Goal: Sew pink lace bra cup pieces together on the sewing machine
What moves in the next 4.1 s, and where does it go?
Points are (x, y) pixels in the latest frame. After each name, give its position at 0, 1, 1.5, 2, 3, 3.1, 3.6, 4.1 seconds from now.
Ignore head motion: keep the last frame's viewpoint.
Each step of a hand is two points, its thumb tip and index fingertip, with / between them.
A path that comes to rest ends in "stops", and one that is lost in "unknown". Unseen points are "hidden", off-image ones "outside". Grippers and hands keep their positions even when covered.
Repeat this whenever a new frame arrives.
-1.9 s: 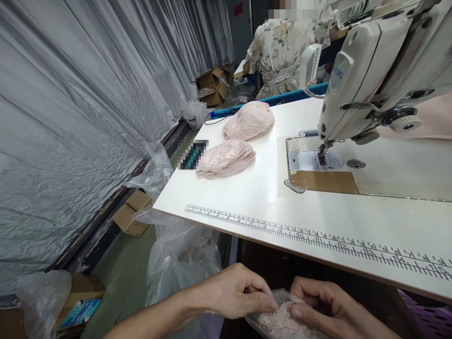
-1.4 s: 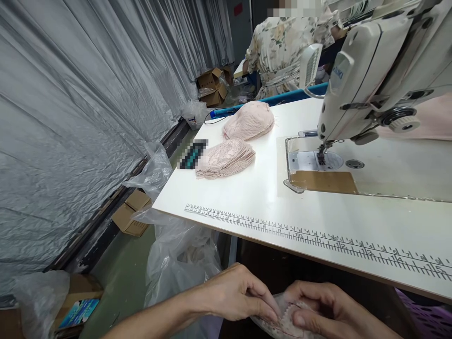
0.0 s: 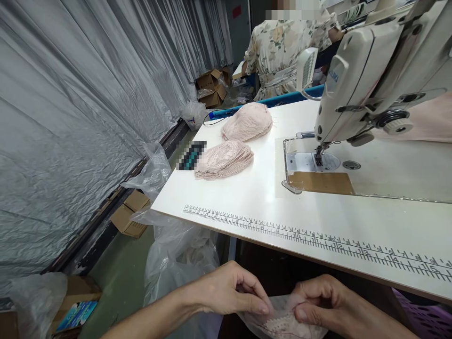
pink lace bra cup with mesh lining: (284, 320) (303, 325) (298, 329) (300, 329) (301, 328) (302, 329) (306, 330) (297, 332)
left hand: (277, 315)/(274, 313) outside/(292, 326) (301, 337)/(297, 325) (283, 330)/(282, 322) (282, 321)/(286, 328) (282, 319)/(286, 328) (281, 314)/(289, 332) (278, 328)/(289, 338)
right hand: (288, 313)/(296, 329) (304, 312)/(312, 333) (299, 334)/(305, 338) (310, 319)/(333, 331) (313, 306)/(344, 335) (313, 307)/(344, 335) (313, 294)/(344, 333) outside

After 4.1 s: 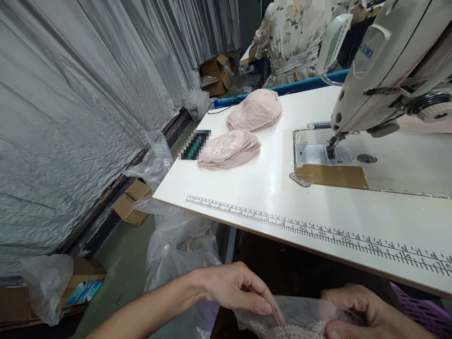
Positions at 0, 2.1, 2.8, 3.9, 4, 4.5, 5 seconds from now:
pink lace bra cup with mesh lining: (298, 320) (296, 328) (300, 333) (301, 331) (302, 333) (305, 333) outside
left hand: (282, 317)/(289, 326) outside/(291, 332) outside/(291, 336) outside/(293, 334) outside/(293, 337) outside outside
right hand: (317, 330)/outside outside outside outside outside outside outside

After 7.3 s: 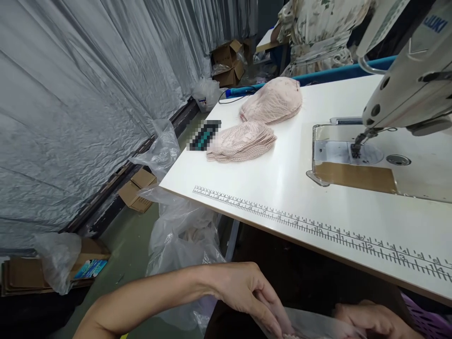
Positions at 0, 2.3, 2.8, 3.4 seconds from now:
pink lace bra cup with mesh lining: (311, 327) (266, 113) (261, 106) (259, 104)

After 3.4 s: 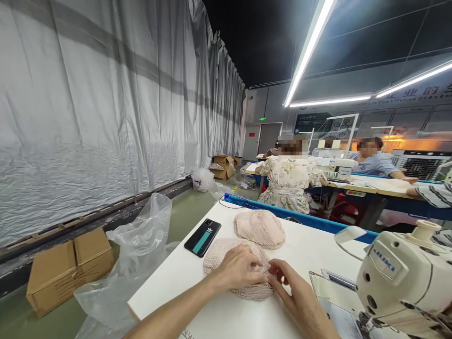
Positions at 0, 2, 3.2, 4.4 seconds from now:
pink lace cup piece: (237, 264) (292, 336) outside (294, 324)
left hand: (266, 279)/(264, 275) outside outside outside

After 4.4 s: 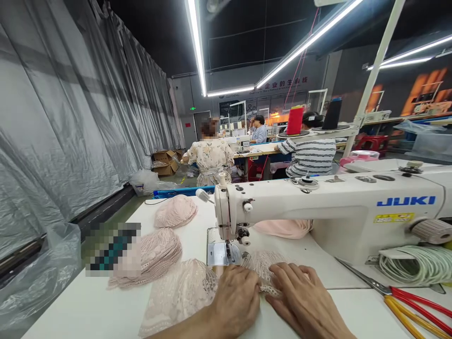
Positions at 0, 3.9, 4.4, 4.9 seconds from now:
sheer pale pink mesh piece: hidden (295, 248) (296, 247) (341, 265)
left hand: (250, 286)/(257, 292) (277, 239)/(285, 232) (278, 238)/(283, 228) unknown
right hand: (276, 289)/(270, 278) (277, 213)/(274, 208) unknown

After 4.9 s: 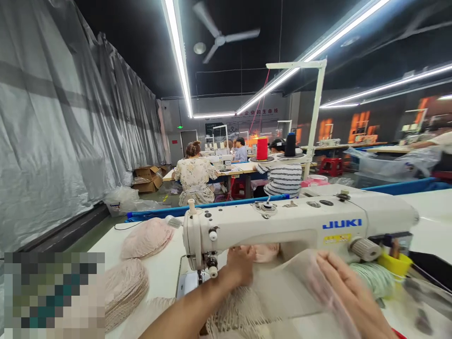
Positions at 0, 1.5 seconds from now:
sheer pale pink mesh piece: (297, 292) outside
right hand: (306, 255)/(301, 271) outside

